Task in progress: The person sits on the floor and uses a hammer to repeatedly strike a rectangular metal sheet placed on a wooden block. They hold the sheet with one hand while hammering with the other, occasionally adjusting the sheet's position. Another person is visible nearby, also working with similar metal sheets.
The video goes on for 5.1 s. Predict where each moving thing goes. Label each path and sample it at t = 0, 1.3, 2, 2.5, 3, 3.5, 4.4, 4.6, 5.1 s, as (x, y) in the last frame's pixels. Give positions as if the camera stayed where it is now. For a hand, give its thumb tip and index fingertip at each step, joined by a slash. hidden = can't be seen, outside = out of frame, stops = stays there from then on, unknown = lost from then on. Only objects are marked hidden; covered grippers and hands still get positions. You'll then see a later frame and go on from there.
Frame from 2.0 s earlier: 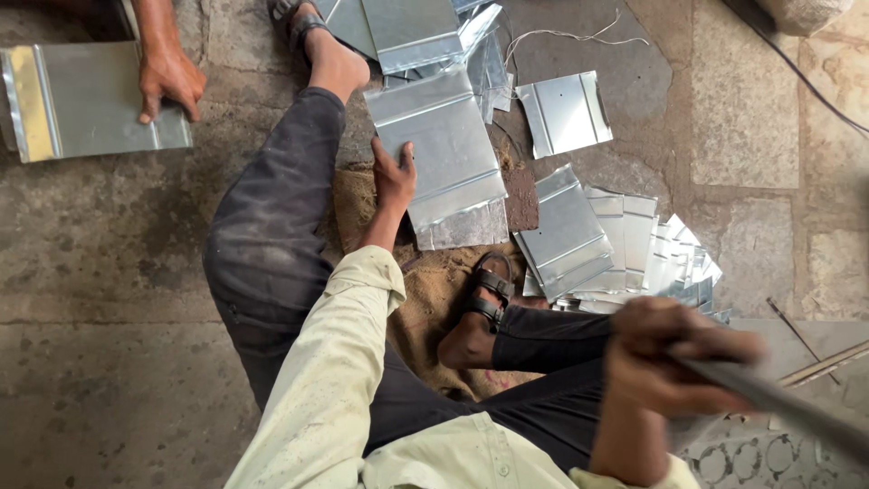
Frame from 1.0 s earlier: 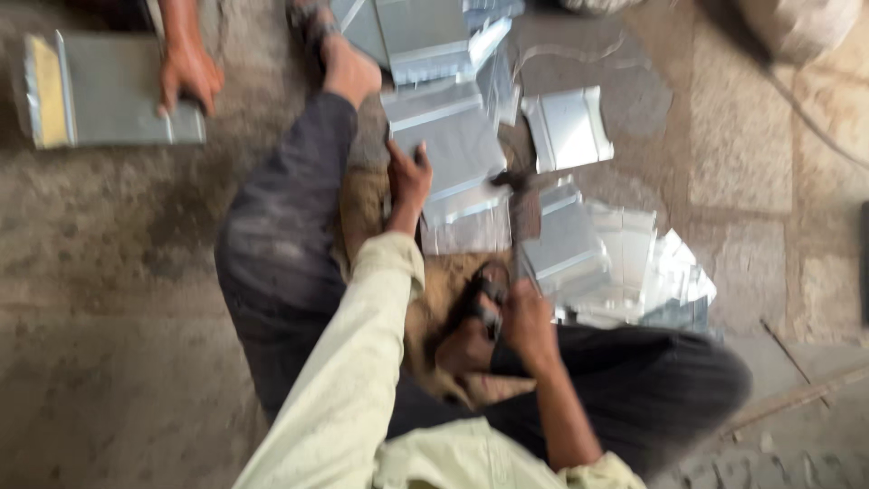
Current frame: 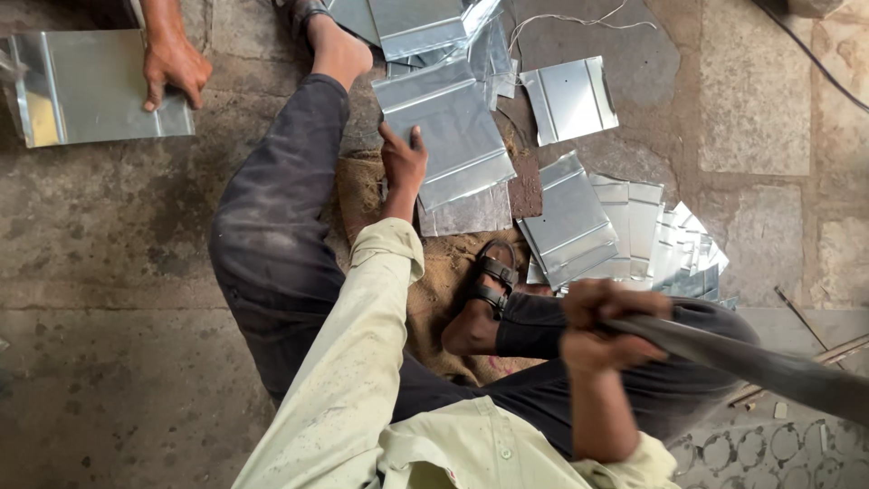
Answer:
ball-peen hammer: (774, 369) (763, 300) (638, 261) (777, 275) (628, 203) (530, 223) (614, 199) (530, 219) (530, 240)
ridged rectangular metal sheet: (443, 132) (446, 131) (449, 137) (447, 144) (450, 144) (443, 157) (435, 147) (433, 142) (438, 148)
left hand: (417, 128)/(386, 121) (420, 127)/(388, 115) (419, 134)/(388, 121) (419, 136)/(387, 124) (420, 138)/(389, 125) (415, 142)/(385, 130) (407, 144)/(375, 131) stops
right hand: (589, 305)/(566, 282) (589, 277)/(569, 271) (558, 275)/(550, 274) (645, 304)/(611, 292) (607, 269)/(584, 282) (534, 266)/(525, 286) (575, 266)/(557, 277) (535, 266)/(524, 280) (528, 292)/(520, 300)

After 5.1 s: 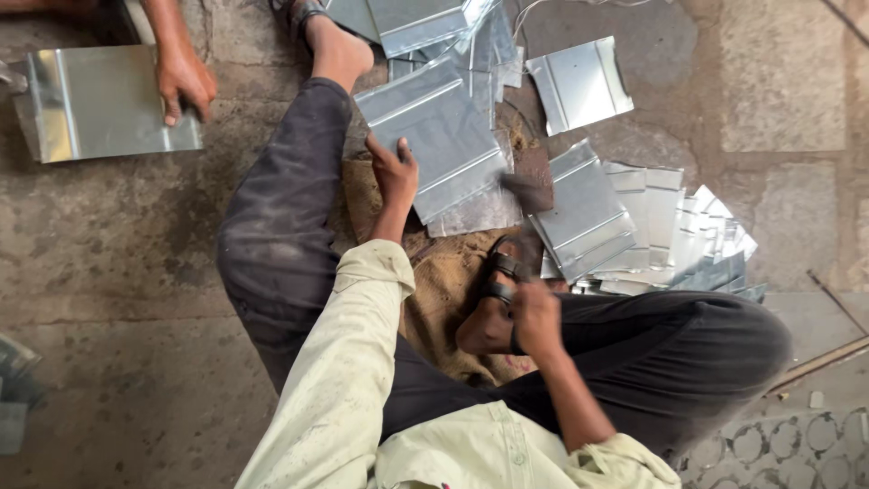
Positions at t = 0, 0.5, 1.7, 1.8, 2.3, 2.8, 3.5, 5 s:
ball-peen hammer: (527, 228) (482, 244) (491, 235) (486, 239) (461, 247) (511, 229) (510, 205) (533, 214)
ridged rectangular metal sheet: (432, 141) (427, 139) (429, 141) (426, 144) (424, 141) (407, 108) (421, 170) (428, 186)
left hand: (402, 141)/(370, 130) (396, 147)/(362, 137) (397, 142)/(363, 133) (397, 144)/(364, 135) (392, 145)/(358, 137) (380, 151)/(360, 140) (381, 201)/(362, 196) (400, 223)/(381, 216)
right hand: (527, 280)/(521, 289) (506, 285)/(506, 297) (508, 288)/(507, 299) (500, 287)/(499, 290) (488, 288)/(491, 274) (502, 269)/(488, 284) (488, 235)/(476, 242) (499, 250)/(501, 257)

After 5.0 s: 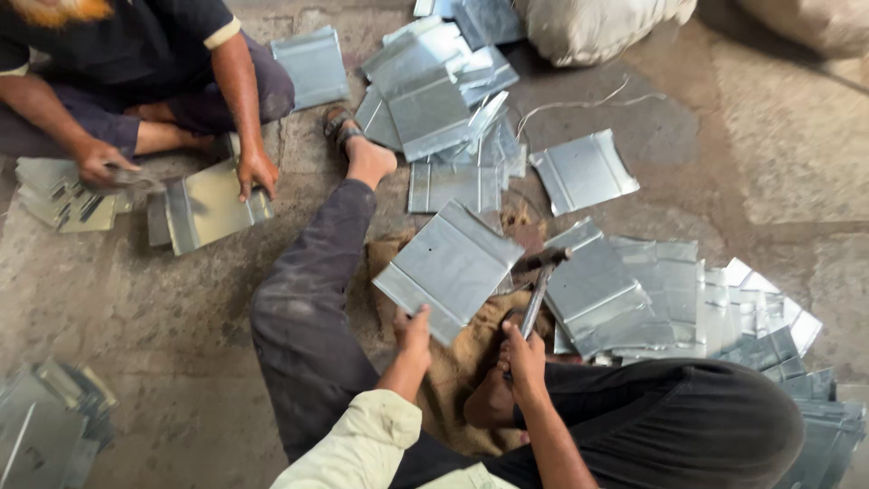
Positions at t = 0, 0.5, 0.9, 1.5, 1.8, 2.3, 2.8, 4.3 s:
ball-peen hammer: (539, 289) (521, 284) (497, 291) (487, 290) (681, 318) (500, 281) (587, 335) (498, 278)
ridged rectangular metal sheet: (448, 270) (402, 231) (406, 226) (409, 225) (412, 224) (415, 231) (414, 230) (418, 237)
left hand: (421, 304)/(406, 298) (357, 216)/(346, 210) (374, 207)/(347, 210) (375, 207)/(349, 210) (377, 207)/(351, 207) (376, 208)/(350, 207) (376, 209)/(355, 218) (371, 211)/(353, 216)
right hand: (508, 325)/(512, 333) (509, 323)/(506, 335) (495, 330)/(499, 327) (492, 324)/(491, 335) (587, 358)/(566, 331) (513, 319)/(516, 335) (537, 315)/(525, 308) (511, 310)/(508, 327)

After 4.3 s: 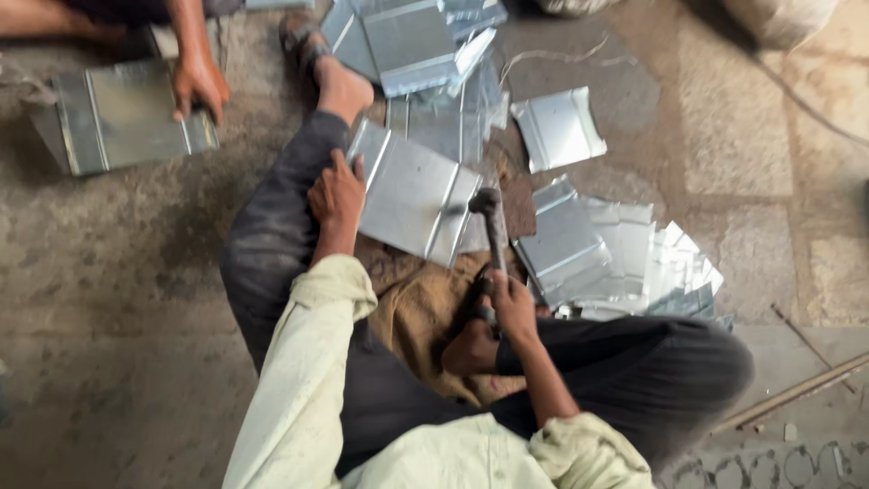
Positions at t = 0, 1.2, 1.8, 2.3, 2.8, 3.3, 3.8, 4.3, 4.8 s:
ball-peen hammer: (494, 242) (723, 268) (764, 265) (580, 194) (503, 238) (657, 348) (640, 206) (556, 189) (512, 230)
right hand: (507, 274)/(500, 290) (619, 274)/(592, 260) (670, 287)/(632, 278) (578, 261)/(561, 277) (516, 277)/(509, 287) (564, 297)/(550, 296) (591, 268)/(564, 277) (556, 256)/(535, 268) (514, 272)/(509, 290)

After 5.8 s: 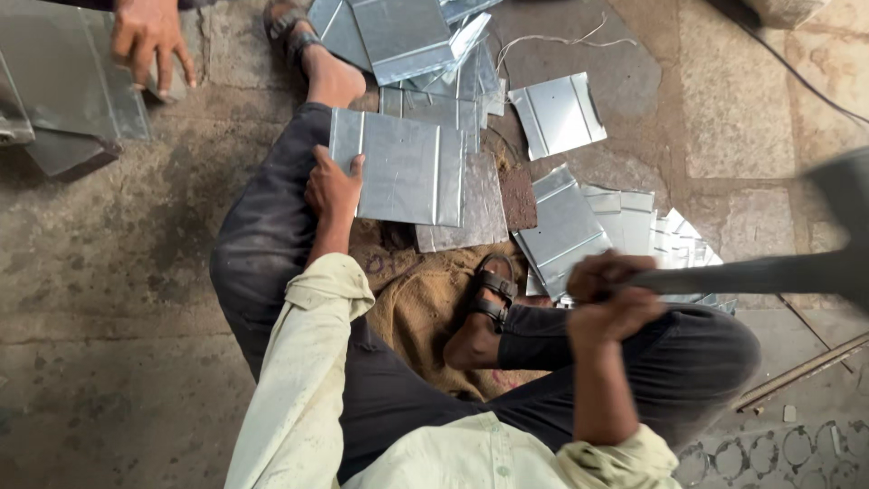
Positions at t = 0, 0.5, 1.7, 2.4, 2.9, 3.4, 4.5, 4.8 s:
ball-peen hammer: (760, 274) (614, 219) (502, 248) (508, 259) (507, 249) (574, 248) (511, 223) (551, 191)
ridged rectangular metal sheet: (396, 167) (396, 179) (402, 167) (468, 199) (436, 181) (416, 192) (422, 209) (424, 209)
left hand: (362, 158)/(326, 156) (361, 167)/(326, 166) (348, 154)/(330, 155) (419, 238)/(435, 231) (398, 223)/(376, 223) (354, 209)/(339, 188) (403, 242)/(387, 190) (405, 245)/(388, 191)
right hand: (598, 275)/(576, 268) (579, 290)/(555, 293) (507, 279)/(492, 304) (526, 279)/(495, 297) (506, 279)/(494, 298) (536, 279)/(527, 285) (508, 243)/(526, 212) (530, 222)/(549, 193)

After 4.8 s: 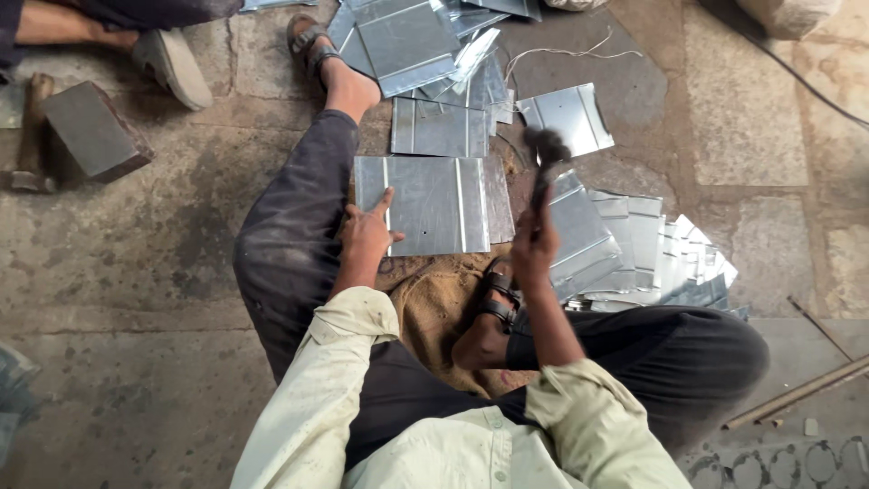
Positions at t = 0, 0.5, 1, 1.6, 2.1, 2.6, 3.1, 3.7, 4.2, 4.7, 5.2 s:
ball-peen hammer: (540, 187) (502, 208) (519, 209) (524, 215) (506, 220) (539, 226) (528, 234) (536, 232) (509, 232) (517, 234) (499, 228)
ridged rectangular metal sheet: (421, 205) (417, 207) (422, 198) (419, 196) (413, 191) (439, 179) (461, 192) (456, 216) (421, 177) (426, 161) (431, 162)
left hand: (402, 239)/(387, 188) (406, 239)/(385, 183) (409, 229)/(385, 179) (407, 224)/(382, 179) (404, 214)/(378, 172) (402, 204)/(368, 173) (428, 220)/(415, 150) (426, 213)/(398, 184) (398, 169)/(364, 161) (407, 161)/(379, 160) (412, 156)/(383, 156)
right hand: (521, 217)/(538, 189) (506, 224)/(513, 197) (508, 233)/(519, 207) (513, 245)/(523, 222) (506, 247)/(515, 223) (533, 256)/(541, 236) (524, 261)/(533, 242) (532, 259)/(541, 239) (506, 264)/(520, 234) (514, 260)/(529, 233) (500, 264)/(514, 234)

